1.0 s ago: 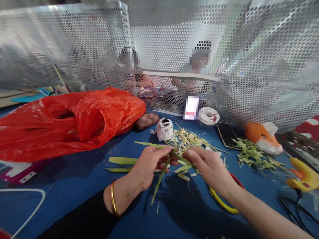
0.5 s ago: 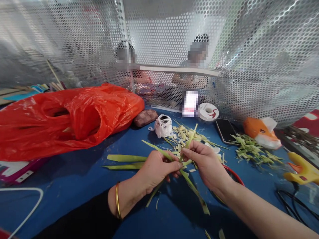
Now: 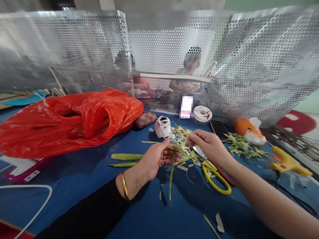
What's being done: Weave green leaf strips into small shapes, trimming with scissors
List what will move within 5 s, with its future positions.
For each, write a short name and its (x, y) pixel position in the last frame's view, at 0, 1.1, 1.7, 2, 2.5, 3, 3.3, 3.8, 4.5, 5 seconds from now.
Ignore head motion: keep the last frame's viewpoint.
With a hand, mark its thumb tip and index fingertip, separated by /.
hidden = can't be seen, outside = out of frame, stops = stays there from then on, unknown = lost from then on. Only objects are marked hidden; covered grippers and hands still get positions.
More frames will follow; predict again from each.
woven green leaf strip piece: (175, 150) (189, 159) (207, 164) (209, 170) (199, 175) (178, 161) (178, 160) (185, 169) (189, 173) (182, 165)
left hand: (173, 138)/(180, 149) (191, 162)/(188, 156) (184, 147)/(182, 143) (194, 161)/(190, 152) (204, 178)/(206, 184) (183, 155)/(187, 155) (185, 158)/(188, 158) (192, 164)/(193, 163) (194, 170)/(197, 170) (183, 158)/(187, 159)
right hand: (189, 134)/(191, 145) (212, 151)/(201, 160) (219, 151)/(221, 160) (211, 156)/(214, 166) (207, 176)/(208, 182) (185, 190)/(176, 180) (180, 196)/(173, 187) (193, 178)/(188, 180) (194, 169)/(193, 170) (195, 180)/(186, 177)

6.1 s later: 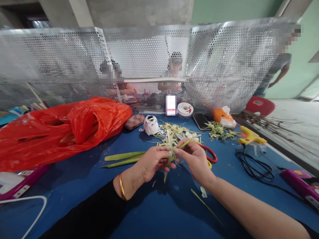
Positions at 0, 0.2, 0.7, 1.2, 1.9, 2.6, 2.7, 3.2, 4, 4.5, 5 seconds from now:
woven green leaf strip piece: (171, 153) (170, 153) (171, 152) (171, 149) (174, 146) (174, 151) (174, 151) (172, 151) (173, 150) (171, 151) (171, 148)
left hand: (175, 155)/(178, 155) (174, 154)/(175, 152) (172, 153)/(176, 150) (175, 152)/(175, 153) (176, 153)/(176, 154) (176, 156)/(177, 155) (177, 156)/(177, 154) (177, 157)/(174, 148) (175, 152)/(172, 146) (173, 158)/(175, 148) (173, 152)/(173, 144)
right hand: (175, 149)/(179, 148) (175, 152)/(172, 151) (176, 150)/(175, 151) (178, 151)/(172, 149) (179, 144)/(181, 152) (179, 151)/(182, 159) (180, 152)/(182, 159) (175, 150)/(177, 159) (175, 151)/(177, 152) (174, 151)/(177, 156) (177, 147)/(177, 146)

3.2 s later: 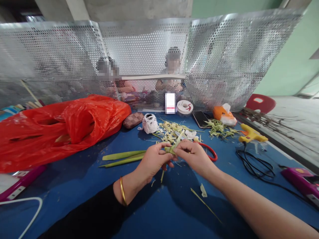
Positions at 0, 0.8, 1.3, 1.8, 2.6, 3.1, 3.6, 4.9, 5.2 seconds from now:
woven green leaf strip piece: (171, 150) (172, 149) (170, 150) (170, 147) (169, 148) (169, 150) (175, 149) (176, 154) (176, 155)
left hand: (176, 156)/(173, 147) (175, 152)/(171, 145) (172, 158)/(175, 146) (171, 152)/(172, 143) (172, 155)/(169, 135) (174, 157)/(170, 136) (177, 147)/(181, 143) (181, 156)/(178, 159) (181, 159)/(178, 162)
right hand: (174, 150)/(176, 159) (174, 150)/(176, 151) (173, 151)/(176, 155) (176, 146)/(176, 145) (171, 150)/(175, 144) (170, 150)/(170, 150) (174, 147)/(176, 151) (178, 146)/(182, 151) (178, 146)/(182, 152)

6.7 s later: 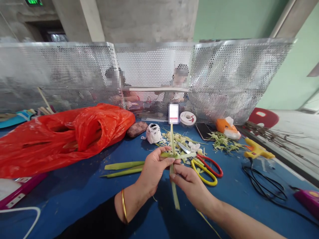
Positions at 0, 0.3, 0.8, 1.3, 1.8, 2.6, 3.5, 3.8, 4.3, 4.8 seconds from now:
woven green leaf strip piece: (172, 156) (168, 150) (174, 157) (172, 153) (179, 170) (182, 171) (181, 176) (182, 173) (178, 163) (180, 170)
left hand: (176, 158)/(171, 149) (171, 151)/(169, 148) (179, 159)/(176, 153) (174, 155)/(170, 146) (182, 176)/(180, 149) (186, 170)/(183, 176) (195, 188)/(194, 199) (192, 179)/(193, 187) (179, 157)/(184, 167) (187, 172)/(188, 178)
right hand: (169, 172)/(178, 183) (180, 163)/(182, 171) (180, 163)/(181, 172) (180, 165)/(183, 173) (177, 167)/(182, 170) (178, 161)/(184, 166) (176, 168)/(183, 172) (177, 161)/(181, 165) (182, 155)/(184, 163) (180, 158)/(186, 166)

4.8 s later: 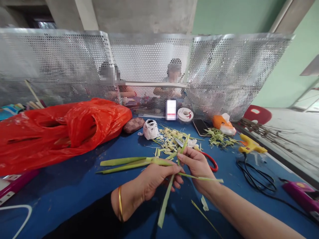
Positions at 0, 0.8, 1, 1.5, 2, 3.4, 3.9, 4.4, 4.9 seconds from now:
woven green leaf strip piece: (177, 165) (170, 156) (170, 155) (174, 156) (172, 155) (168, 153) (176, 157) (177, 163) (178, 159)
left hand: (184, 167)/(184, 173) (173, 151)/(175, 154) (178, 153)/(177, 153) (180, 156)/(178, 153) (177, 154)/(175, 153) (175, 152)/(171, 156) (180, 156)/(181, 166) (186, 167)/(180, 173) (182, 160)/(180, 165)
right hand: (176, 154)/(182, 161) (166, 165)/(166, 170) (169, 163)/(167, 166) (169, 166)/(173, 170) (166, 168)/(172, 173) (184, 146)/(183, 153) (178, 153)/(178, 158) (179, 153)/(185, 161) (181, 149)/(185, 161)

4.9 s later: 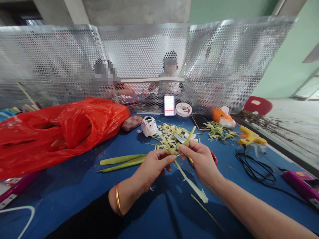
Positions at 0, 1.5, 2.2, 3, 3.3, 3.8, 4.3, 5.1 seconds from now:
woven green leaf strip piece: (175, 155) (171, 141) (169, 138) (162, 128) (163, 130) (164, 133) (162, 125) (161, 128)
left hand: (179, 156)/(178, 161) (178, 139)/(178, 149) (173, 132)/(175, 146) (161, 122)/(167, 132) (165, 124)/(169, 134) (166, 129)/(167, 135) (165, 126)/(165, 125) (165, 128)/(163, 127)
right hand: (178, 145)/(182, 156) (163, 129)/(171, 134) (163, 128)/(167, 133) (165, 126)/(163, 126) (166, 123)/(166, 126) (165, 122)/(166, 128) (159, 130)/(157, 136) (158, 135)/(161, 143)

